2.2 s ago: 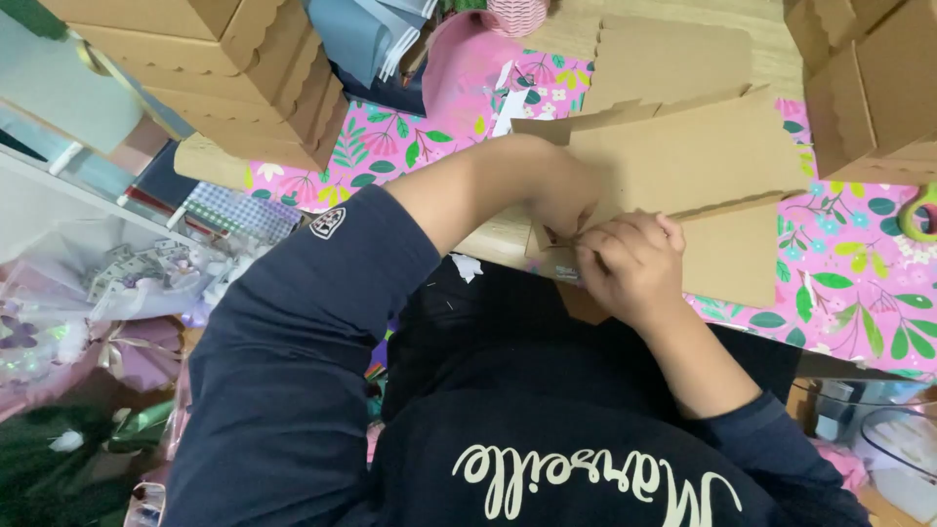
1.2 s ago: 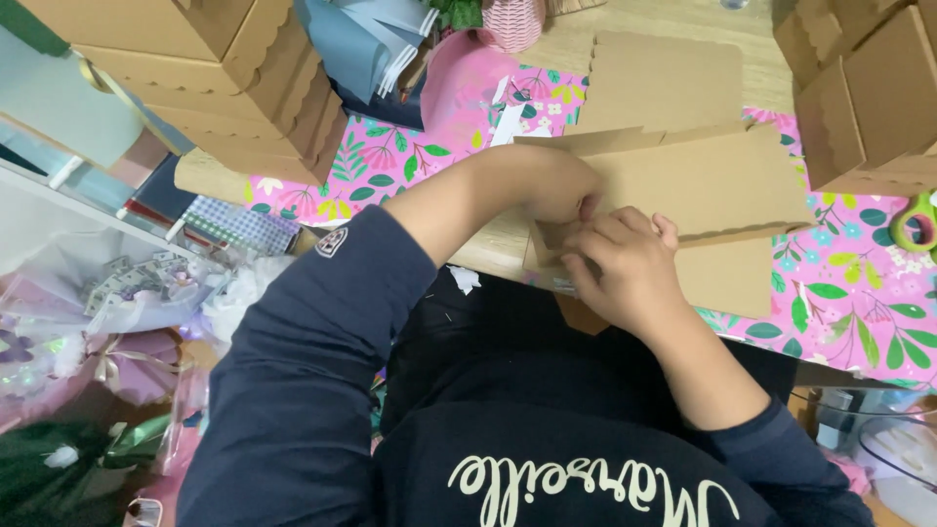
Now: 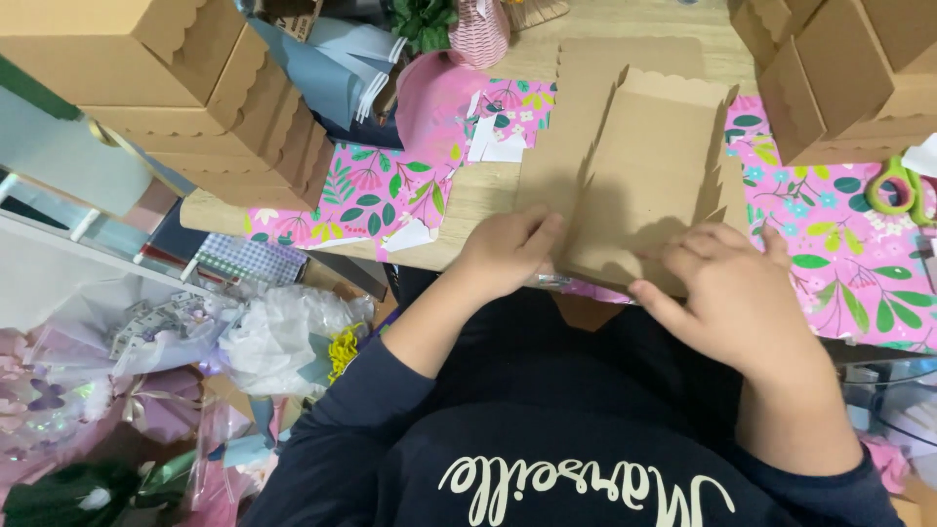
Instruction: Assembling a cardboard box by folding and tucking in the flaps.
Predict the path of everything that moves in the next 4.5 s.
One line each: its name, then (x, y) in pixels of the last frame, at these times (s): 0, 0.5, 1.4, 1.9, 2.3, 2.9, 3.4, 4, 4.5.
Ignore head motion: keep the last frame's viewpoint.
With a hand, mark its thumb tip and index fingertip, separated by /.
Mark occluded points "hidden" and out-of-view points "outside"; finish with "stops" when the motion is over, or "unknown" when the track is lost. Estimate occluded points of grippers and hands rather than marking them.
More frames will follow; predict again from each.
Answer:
brown scalloped cardboard box: (649, 183) (657, 196) (662, 184) (662, 180) (657, 176) (662, 182) (653, 175) (650, 135) (616, 91)
left hand: (555, 217)/(541, 249) (581, 254)/(576, 273) (596, 248)/(588, 272) (619, 274)/(605, 284) (591, 255)/(579, 266) (659, 247)/(651, 262) (628, 234)/(619, 251) (611, 188)/(608, 206) (594, 147)/(598, 159)
right hand: (633, 292)/(661, 271) (583, 265)/(608, 287) (672, 232)/(682, 274) (633, 261)/(641, 282) (646, 247)/(659, 274) (691, 245)/(728, 289) (661, 231)/(708, 275) (644, 186)/(681, 225) (644, 166)/(667, 175)

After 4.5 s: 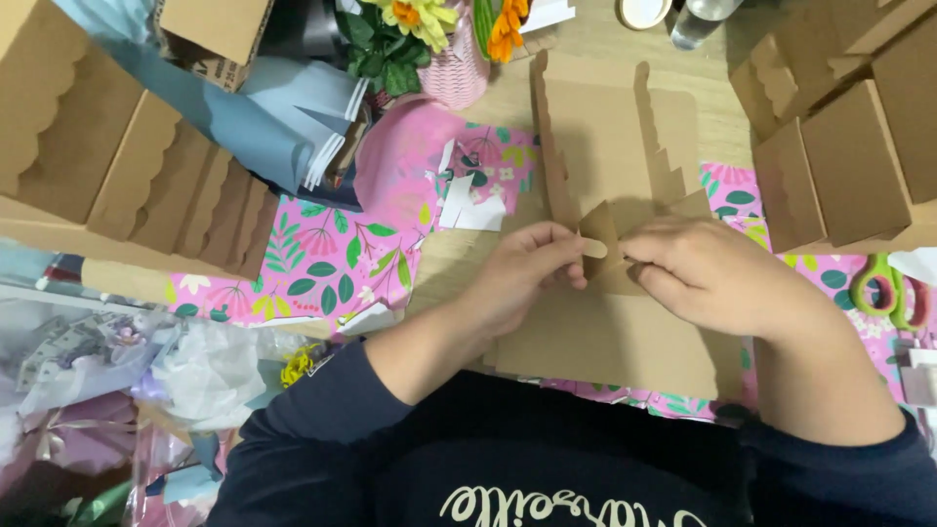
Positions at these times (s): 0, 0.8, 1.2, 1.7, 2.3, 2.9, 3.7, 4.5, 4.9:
brown scalloped cardboard box: (615, 179) (624, 149) (609, 150) (604, 152) (604, 152) (635, 151) (643, 148) stops
left hand: (586, 243)/(589, 254) (584, 241)/(576, 252) (581, 255)/(552, 264) (573, 252)/(546, 263) (571, 254)/(546, 261) (571, 243)/(567, 257) (582, 234)/(580, 252) (605, 230)/(597, 251) (596, 236)/(592, 252)
right hand: (640, 268)/(665, 282) (613, 249)/(622, 259) (596, 268)/(601, 268) (588, 265)/(592, 265) (587, 264)/(592, 266) (591, 257)/(589, 252) (616, 226)/(611, 249) (626, 234)/(627, 252) (612, 244)/(613, 251)

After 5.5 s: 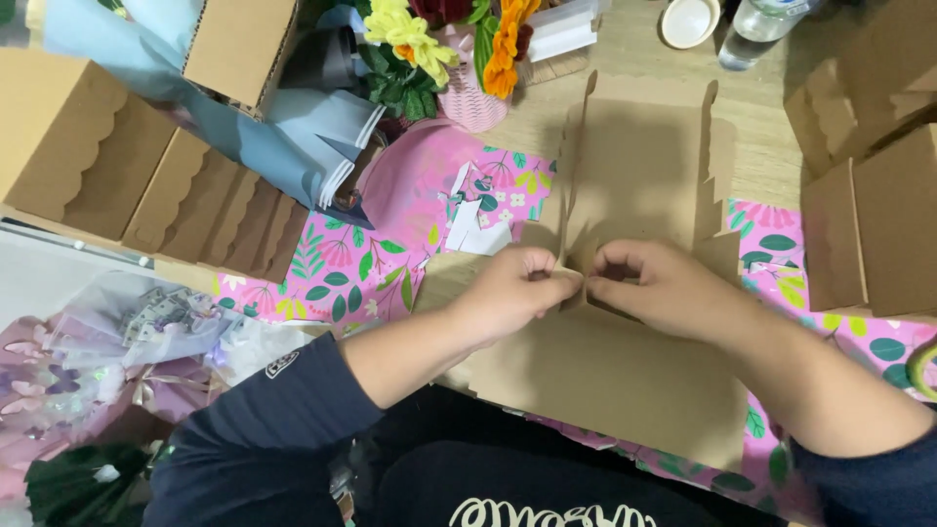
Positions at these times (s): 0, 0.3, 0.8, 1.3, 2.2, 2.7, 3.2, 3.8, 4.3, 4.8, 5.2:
brown scalloped cardboard box: (637, 202) (648, 197) (649, 199) (639, 200) (624, 188) (607, 188) (625, 191) (639, 190) stops
left hand: (576, 285)/(562, 297) (575, 280)/(562, 290) (575, 279)/(561, 287) (573, 287)/(564, 293) (572, 269)/(564, 292) (566, 267)/(558, 289) (556, 274)/(552, 278) (561, 308)/(584, 279) (584, 292)/(581, 292) (583, 301)/(579, 299) (579, 297)/(558, 275)
right hand: (588, 283)/(584, 290) (589, 283)/(585, 290) (604, 278)/(593, 283) (598, 285)/(589, 294) (597, 278)/(587, 277) (581, 269)/(577, 268) (589, 284)/(589, 289) (589, 286)/(571, 291) (589, 299)/(576, 298) (576, 306)/(583, 315) (589, 286)/(591, 302)

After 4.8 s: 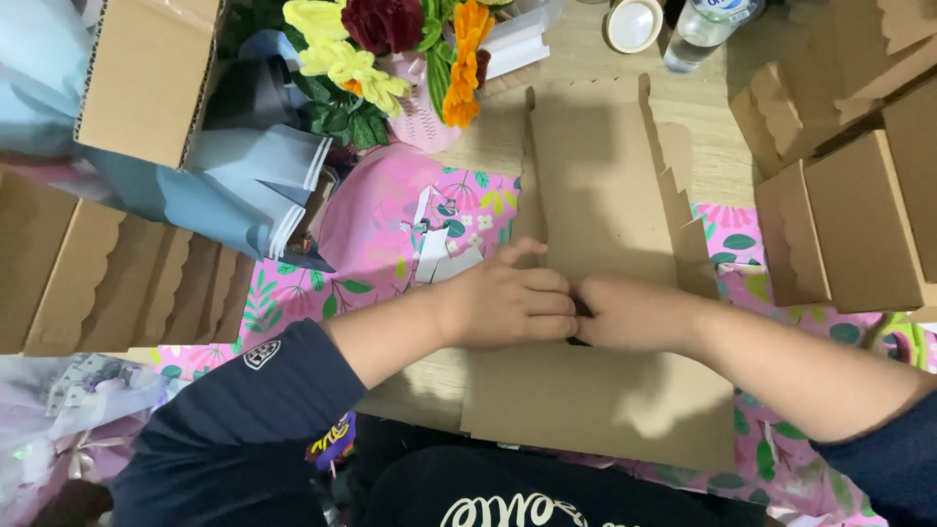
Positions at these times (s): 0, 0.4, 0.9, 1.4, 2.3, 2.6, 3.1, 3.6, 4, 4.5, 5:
brown scalloped cardboard box: (608, 208) (611, 208) (615, 209) (628, 241) (617, 265) (642, 277) (587, 302) (584, 299) (560, 321) (559, 337) (526, 337)
left hand: (572, 326)/(566, 324) (563, 318)/(540, 297) (522, 277)/(519, 249) (562, 325)/(577, 306) (577, 317)/(585, 318) (642, 353)/(644, 352) (563, 411)/(545, 405) (551, 418)/(579, 392) (484, 348)/(482, 356) (486, 387)/(489, 386) (555, 421)/(557, 385)
right hand: (561, 326)/(568, 332) (574, 307)/(576, 321) (587, 345)/(563, 311) (580, 336)/(587, 304) (637, 359)/(634, 360) (634, 368)/(636, 373) (623, 382)/(613, 385) (600, 388)/(597, 387) (598, 384)/(603, 386) (608, 378)/(607, 386) (596, 384)/(592, 389)

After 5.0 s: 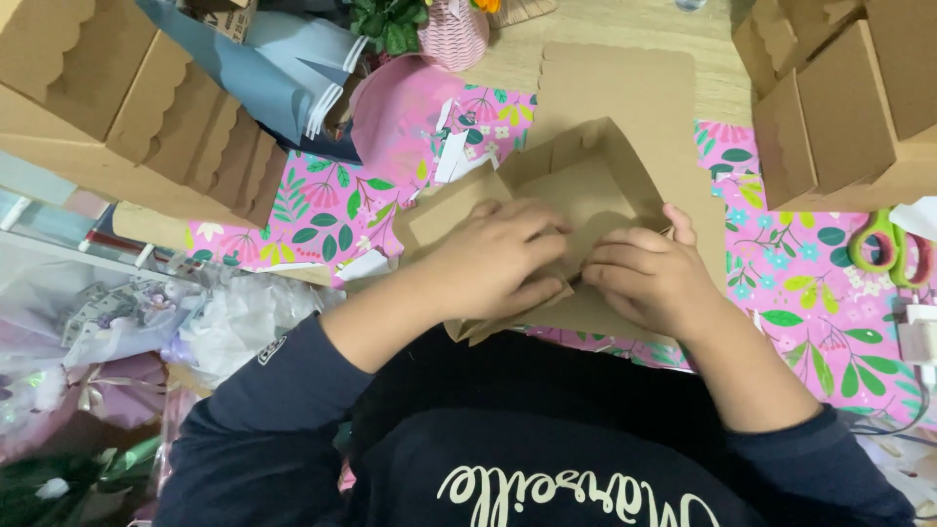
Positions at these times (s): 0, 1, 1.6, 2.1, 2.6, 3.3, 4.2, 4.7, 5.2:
brown scalloped cardboard box: (534, 220) (539, 241) (543, 233) (545, 229) (547, 227) (544, 229) (522, 211) (543, 213) (595, 200)
left hand: (559, 286)/(562, 257) (572, 274)/(565, 276) (589, 237)/(583, 243) (589, 239)/(587, 242) (593, 242)/(590, 247) (597, 245)/(593, 243) (580, 219)/(590, 208) (583, 218)/(615, 196) (502, 222)/(506, 209)
right hand: (596, 272)/(593, 276) (623, 249)/(616, 253) (618, 247)/(616, 247) (610, 245)/(612, 243) (615, 243)/(617, 250) (613, 241)/(620, 242) (613, 246)/(596, 195) (611, 245)/(609, 201) (650, 169)/(635, 181)

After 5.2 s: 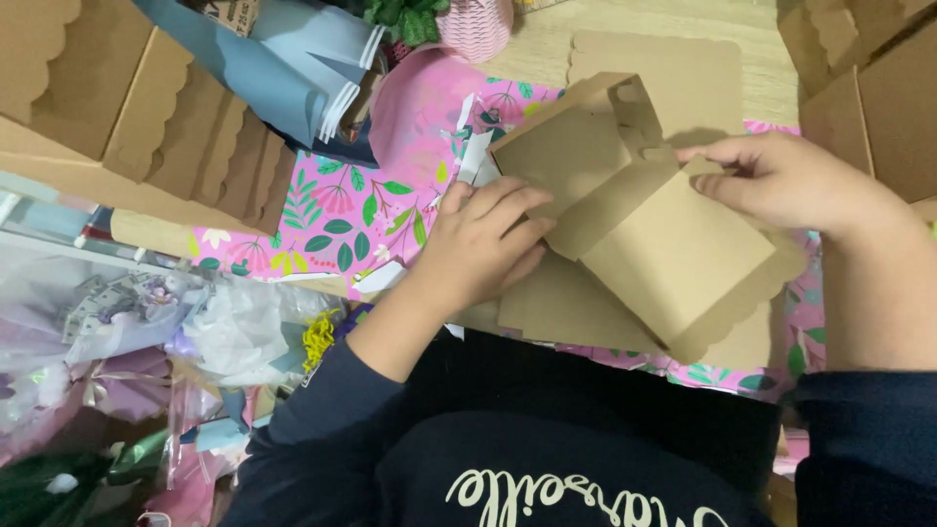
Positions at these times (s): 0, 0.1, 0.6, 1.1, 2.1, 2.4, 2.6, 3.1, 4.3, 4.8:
brown scalloped cardboard box: (637, 212) (630, 194) (623, 157) (623, 155) (615, 157) (625, 154) (618, 144) (593, 135) (551, 158) (530, 172)
left hand: (536, 235)/(542, 224) (537, 224)/(526, 222) (552, 222)/(534, 225) (519, 209)/(520, 212) (509, 216)/(517, 219) (522, 218)/(525, 218) (534, 208)/(534, 218) (549, 234)/(575, 208) (582, 204)/(581, 214) (592, 220)/(585, 213)
right hand: (696, 178)/(677, 189) (700, 159)/(691, 112) (582, 204)/(611, 227) (609, 227)/(615, 235) (639, 223)/(645, 222) (622, 212)/(618, 220) (605, 203)/(605, 233) (592, 250)/(595, 242) (621, 239)/(619, 233) (623, 231)/(616, 234)

